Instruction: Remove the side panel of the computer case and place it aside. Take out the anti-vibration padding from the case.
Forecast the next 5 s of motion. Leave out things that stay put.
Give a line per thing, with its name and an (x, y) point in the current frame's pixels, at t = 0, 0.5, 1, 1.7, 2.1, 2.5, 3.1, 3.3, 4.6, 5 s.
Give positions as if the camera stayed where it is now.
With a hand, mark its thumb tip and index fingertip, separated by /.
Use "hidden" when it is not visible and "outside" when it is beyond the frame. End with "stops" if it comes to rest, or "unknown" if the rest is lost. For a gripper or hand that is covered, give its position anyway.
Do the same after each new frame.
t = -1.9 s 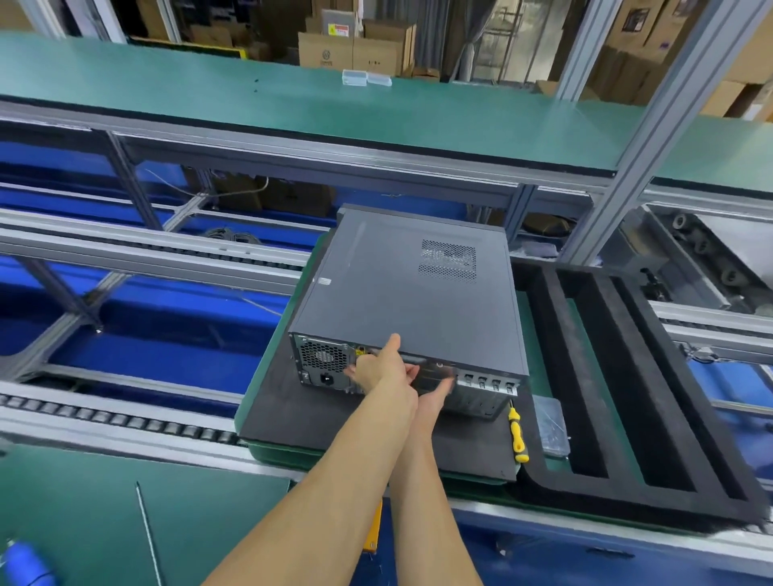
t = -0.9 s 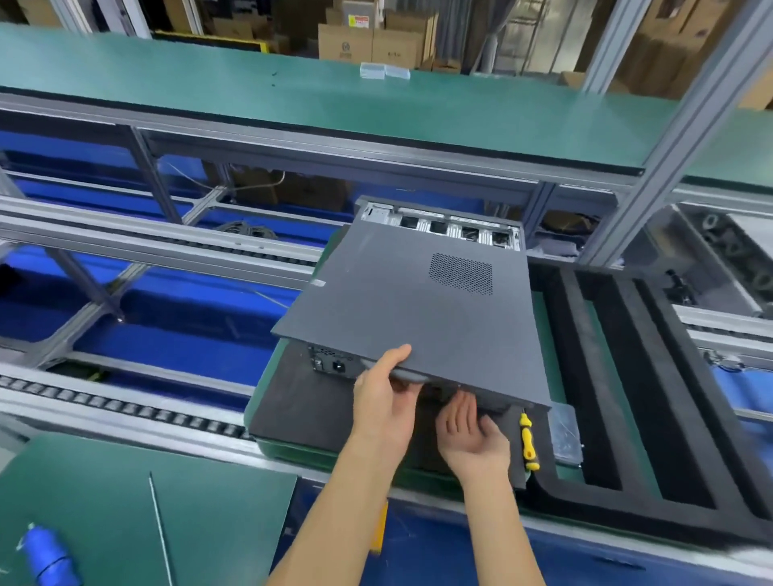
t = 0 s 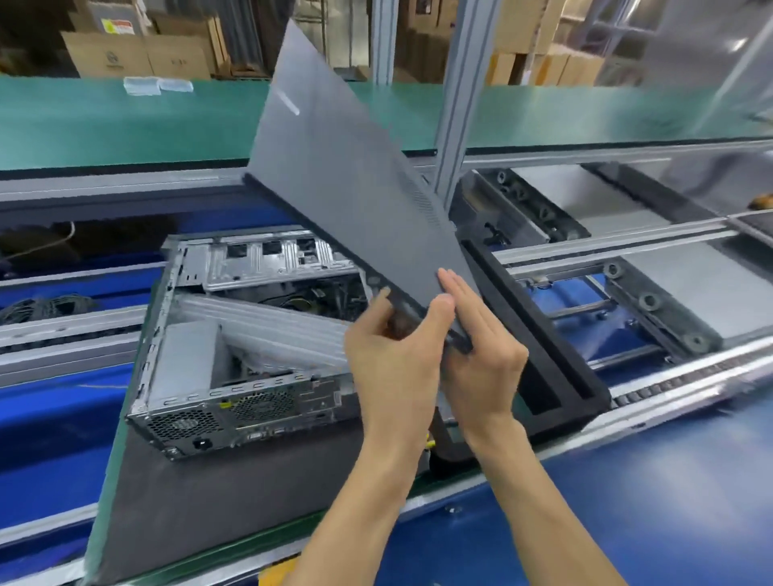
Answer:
dark grey side panel: (356, 193) (562, 205) (592, 255) (536, 286) (542, 302) (551, 298) (564, 297) stops
left hand: (448, 301)/(450, 288) (487, 298)/(504, 296) (493, 303)/(515, 310) (499, 312)/(520, 318) (515, 328)/(533, 332) (518, 325)/(534, 327) (433, 285)/(450, 280) (354, 290)/(368, 278) (243, 341)/(235, 319) (243, 341)/(230, 322)
right hand: (449, 306)/(451, 271) (596, 288)/(597, 289) (613, 307)/(611, 310) (574, 319)/(579, 336) (579, 345)/(581, 348) (642, 307)/(662, 301) (478, 278)/(481, 255) (380, 283)/(376, 261) (271, 333)/(283, 300) (271, 333)/(287, 303)

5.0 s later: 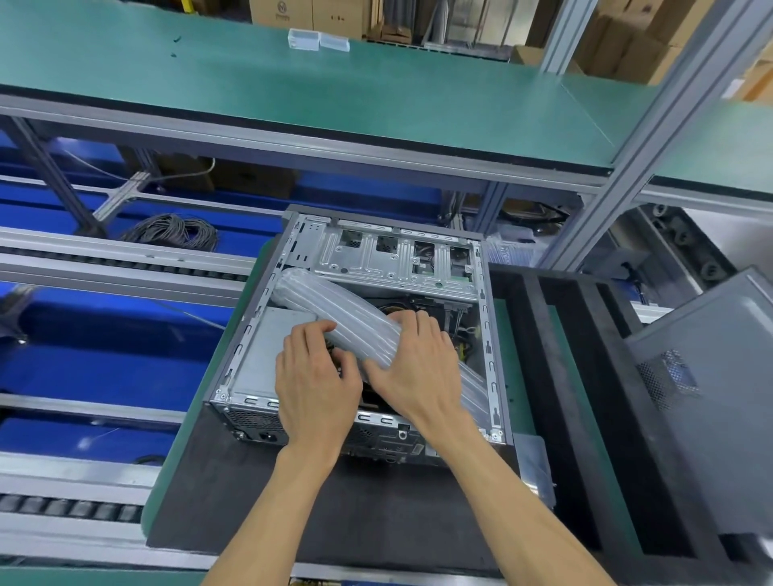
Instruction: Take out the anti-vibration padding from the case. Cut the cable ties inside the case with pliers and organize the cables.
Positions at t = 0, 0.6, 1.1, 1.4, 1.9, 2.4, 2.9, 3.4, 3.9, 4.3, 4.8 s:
clear inflated plastic padding: (372, 336) (366, 283) (400, 223) (521, 199) (350, 329) outside hidden hidden hidden hidden hidden
left hand: (337, 354)/(330, 331) (385, 297)/(337, 288) (422, 267)/(389, 258) (364, 274)/(358, 268) (332, 371)/(331, 358) outside unknown
right hand: (368, 354)/(393, 322) (378, 352)/(424, 307) (399, 321)/(461, 268) (520, 220)/(511, 217) (363, 313)/(366, 301) outside unknown

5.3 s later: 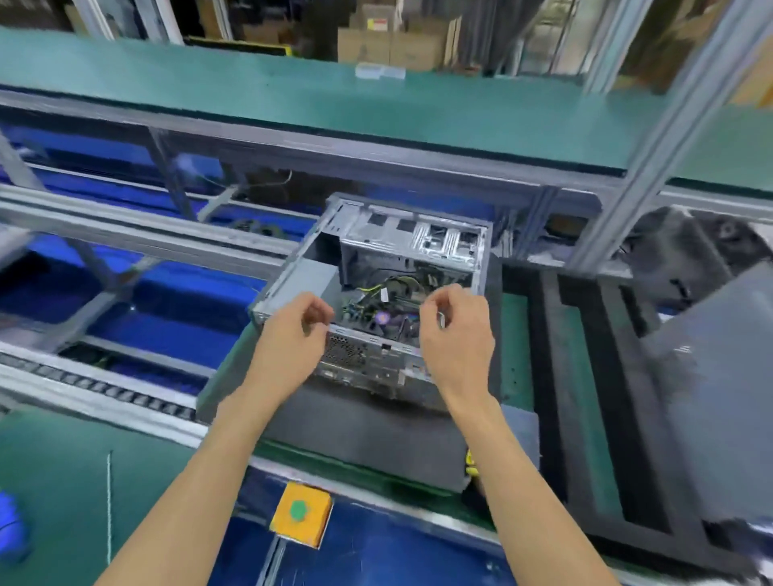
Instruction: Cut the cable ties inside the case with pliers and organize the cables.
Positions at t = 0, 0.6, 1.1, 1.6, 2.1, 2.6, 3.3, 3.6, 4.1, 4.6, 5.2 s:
desktop computer case: (380, 296) (378, 289) (374, 287) (377, 279) stops
black cable bundle: (411, 317) (411, 317) (411, 317) (411, 317) (437, 307) (435, 315) (437, 301) (437, 304) (432, 306) (436, 302) (430, 306)
left hand: (314, 329)/(330, 320) (344, 286)/(329, 259) (336, 284)/(331, 271) (368, 261)/(367, 250) (437, 280)/(448, 294) (405, 304)/(406, 307) (447, 269)/(449, 281) (445, 274)/(449, 288) (437, 279)/(443, 294) (454, 280)/(455, 294) (426, 284)/(426, 290)
right hand: (428, 301)/(425, 306) (455, 298)/(486, 273) (471, 305)/(486, 266) (462, 253)/(474, 241) (449, 263)/(448, 250) (449, 261)/(447, 249) (480, 256)/(481, 239) (464, 258)/(489, 247) (470, 258)/(489, 248) (470, 259)/(489, 250) (483, 256)/(489, 250)

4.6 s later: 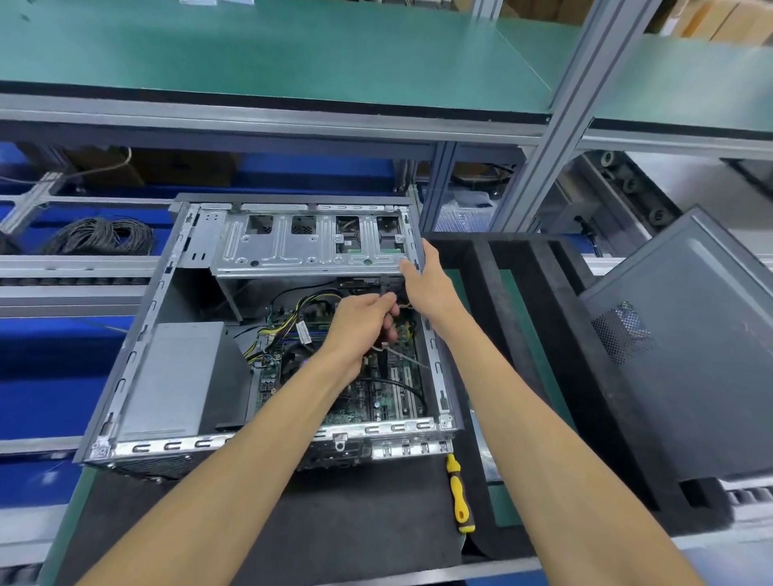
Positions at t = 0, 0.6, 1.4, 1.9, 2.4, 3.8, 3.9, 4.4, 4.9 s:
grey-handled cutting pliers: hidden hidden hidden hidden outside outside outside outside (396, 341)
black cable bundle: (378, 336) (372, 345) (364, 406) stops
left hand: (394, 297)/(400, 317) (358, 309)/(360, 317) outside/(12, 517) unknown
right hand: (405, 259)/(422, 239) (424, 258)/(426, 245) (81, 443)/(76, 475) outside outside outside outside outside (398, 341)/(359, 362)

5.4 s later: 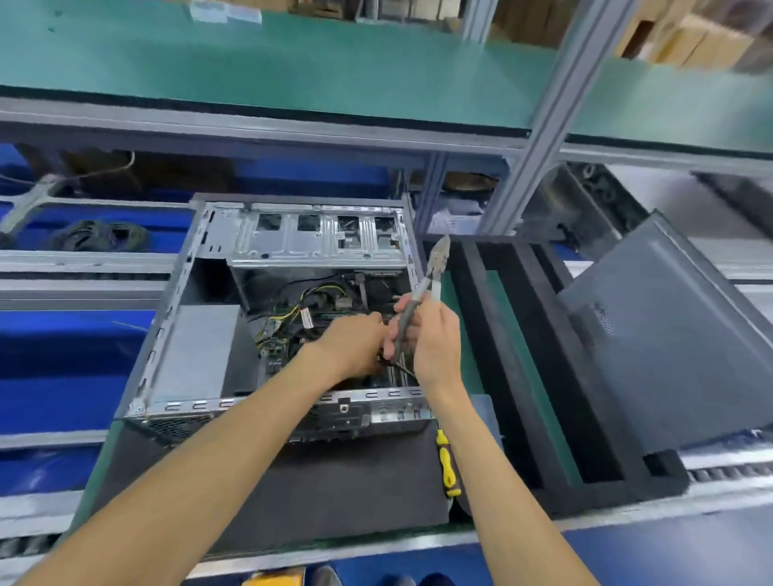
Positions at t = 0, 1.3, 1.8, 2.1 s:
grey-handled cutting pliers: (423, 290) (426, 287) (378, 327) (357, 330)
black cable bundle: (377, 344) (377, 339) (333, 297) (332, 282)
left hand: (386, 351)/(388, 340) (392, 352)/(382, 328) (307, 267)/(314, 294) (316, 266)/(317, 293)
right hand: (422, 296)/(397, 311) (418, 292)/(394, 294) (371, 315)/(363, 353) (353, 319)/(348, 360)

